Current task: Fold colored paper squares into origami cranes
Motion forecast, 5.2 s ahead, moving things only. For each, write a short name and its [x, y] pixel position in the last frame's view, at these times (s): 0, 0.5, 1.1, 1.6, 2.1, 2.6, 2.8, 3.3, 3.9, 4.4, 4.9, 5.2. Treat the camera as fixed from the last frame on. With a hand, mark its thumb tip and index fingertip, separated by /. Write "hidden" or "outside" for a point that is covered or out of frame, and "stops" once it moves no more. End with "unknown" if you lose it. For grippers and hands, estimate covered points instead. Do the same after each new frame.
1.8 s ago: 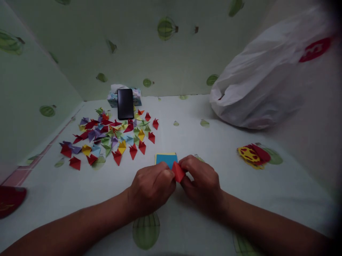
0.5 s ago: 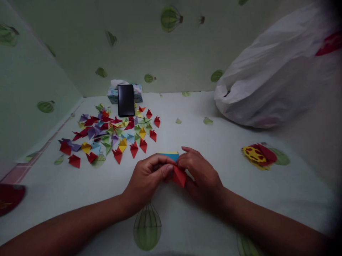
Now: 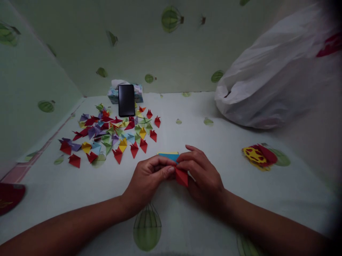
partly folded red origami paper: [182, 176] [183, 176] [182, 178] [182, 175] [179, 179] [175, 168] [177, 169] [176, 159] [176, 159] [174, 171] [174, 173] [174, 174]
left hand: [177, 168]/[177, 166] [177, 168]/[177, 169] [177, 169]/[177, 172] [177, 168]/[175, 168] [177, 169]/[176, 174] [171, 161]/[170, 163] [173, 162]/[172, 165] [173, 162]/[168, 162] [177, 167]/[171, 165] [175, 164]/[176, 168] [176, 167]/[176, 172] [176, 168]/[175, 175]
right hand: [179, 168]/[178, 172] [179, 168]/[177, 170] [179, 168]/[178, 175] [182, 168]/[181, 174] [179, 172]/[182, 182] [181, 164]/[180, 160] [182, 165]/[179, 161] [185, 155]/[186, 150] [183, 158]/[184, 161] [178, 165]/[181, 171] [177, 167]/[181, 173] [175, 168]/[179, 174]

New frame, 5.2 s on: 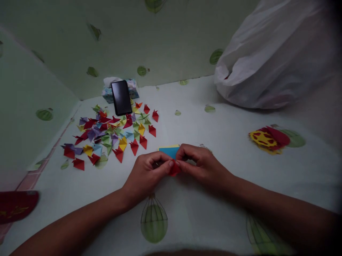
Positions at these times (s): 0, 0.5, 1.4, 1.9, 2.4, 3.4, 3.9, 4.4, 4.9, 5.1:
partly folded red origami paper: [174, 169] [171, 164] [175, 166] [175, 165] [174, 163] [175, 166] [175, 165] [173, 163] [170, 166] [171, 161]
left hand: [175, 162]/[175, 169] [173, 161]/[172, 167] [175, 163]/[177, 168] [175, 163]/[176, 166] [173, 159]/[175, 161] [174, 162]/[176, 166] [178, 165]/[176, 168] [175, 162]/[173, 166] [171, 156]/[170, 169] [169, 151]/[170, 164]
right hand: [175, 162]/[180, 168] [174, 169]/[172, 172] [176, 163]/[181, 170] [177, 162]/[181, 168] [177, 160]/[176, 160] [177, 160]/[178, 165] [179, 159]/[183, 164] [176, 159]/[181, 168] [173, 166]/[181, 174] [174, 161]/[184, 169]

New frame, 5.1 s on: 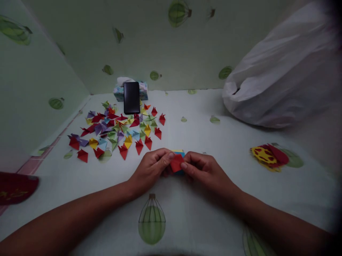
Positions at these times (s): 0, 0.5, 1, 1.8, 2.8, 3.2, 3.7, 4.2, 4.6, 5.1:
left hand: [176, 154]/[175, 167] [178, 160]/[172, 168] [180, 162]/[174, 171] [184, 164]/[175, 172] [183, 164]/[175, 170] [181, 162]/[175, 169] [176, 156]/[174, 161] [177, 157]/[176, 161] [177, 160]/[178, 163] [176, 156]/[176, 160]
right hand: [180, 164]/[188, 173] [178, 164]/[187, 174] [176, 170]/[186, 180] [180, 163]/[188, 173] [181, 159]/[189, 169] [178, 164]/[185, 172] [182, 159]/[184, 167] [182, 158]/[184, 162] [182, 162]/[185, 167] [184, 159]/[185, 163]

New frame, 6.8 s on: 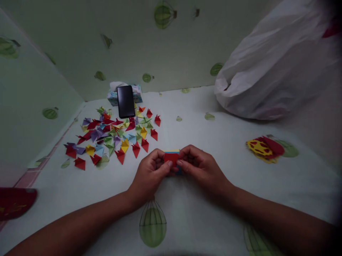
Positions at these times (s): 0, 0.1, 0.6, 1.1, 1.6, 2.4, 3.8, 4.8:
partly folded red origami paper: [172, 160] [172, 161] [172, 162] [171, 159] [172, 160] [174, 163] [176, 171] [174, 166]
left hand: [176, 161]/[170, 162] [177, 162]/[170, 163] [175, 163]/[171, 158] [171, 154]/[169, 157] [171, 154]/[171, 157] [176, 163]/[175, 161] [177, 166]/[176, 170] [173, 160]/[175, 164]
right hand: [177, 162]/[179, 161] [177, 163]/[178, 165] [177, 164]/[176, 166] [176, 162]/[175, 162] [178, 159]/[176, 161] [179, 162]/[179, 158] [178, 163]/[181, 170] [179, 162]/[184, 169]

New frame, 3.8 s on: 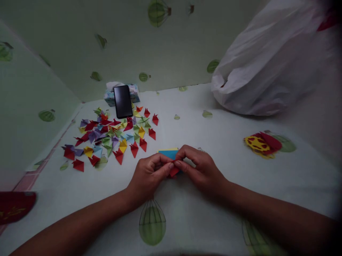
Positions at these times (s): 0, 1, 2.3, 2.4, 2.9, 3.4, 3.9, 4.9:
partly folded red origami paper: [174, 169] [172, 164] [173, 162] [174, 163] [172, 158] [171, 156] [172, 158] [171, 161]
left hand: [175, 164]/[174, 168] [171, 159]/[173, 163] [172, 162]/[173, 155] [172, 161]/[172, 159] [171, 157]/[170, 156] [171, 157]/[169, 156] [172, 159]/[168, 160] [172, 159]/[171, 163]
right hand: [176, 161]/[179, 168] [177, 160]/[182, 167] [174, 157]/[180, 163] [175, 155]/[178, 158] [173, 162]/[173, 158] [173, 160]/[175, 157] [173, 161]/[175, 161] [174, 159]/[180, 169]

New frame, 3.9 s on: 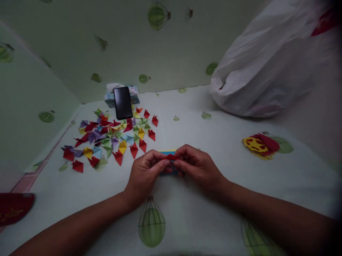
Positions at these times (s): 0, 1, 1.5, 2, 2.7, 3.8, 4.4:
partly folded red origami paper: [171, 159] [170, 162] [171, 164] [170, 166] [170, 165] [176, 168] [187, 143]
left hand: [171, 160]/[168, 161] [171, 160]/[171, 164] [173, 161]/[170, 168] [171, 160]/[169, 163] [178, 169]/[173, 173] [169, 162]/[164, 171] [161, 161]/[156, 171]
right hand: [173, 162]/[175, 162] [173, 160]/[179, 170] [171, 161]/[177, 170] [173, 163]/[179, 167] [172, 163]/[179, 166] [177, 158]/[180, 167] [188, 137]/[188, 144]

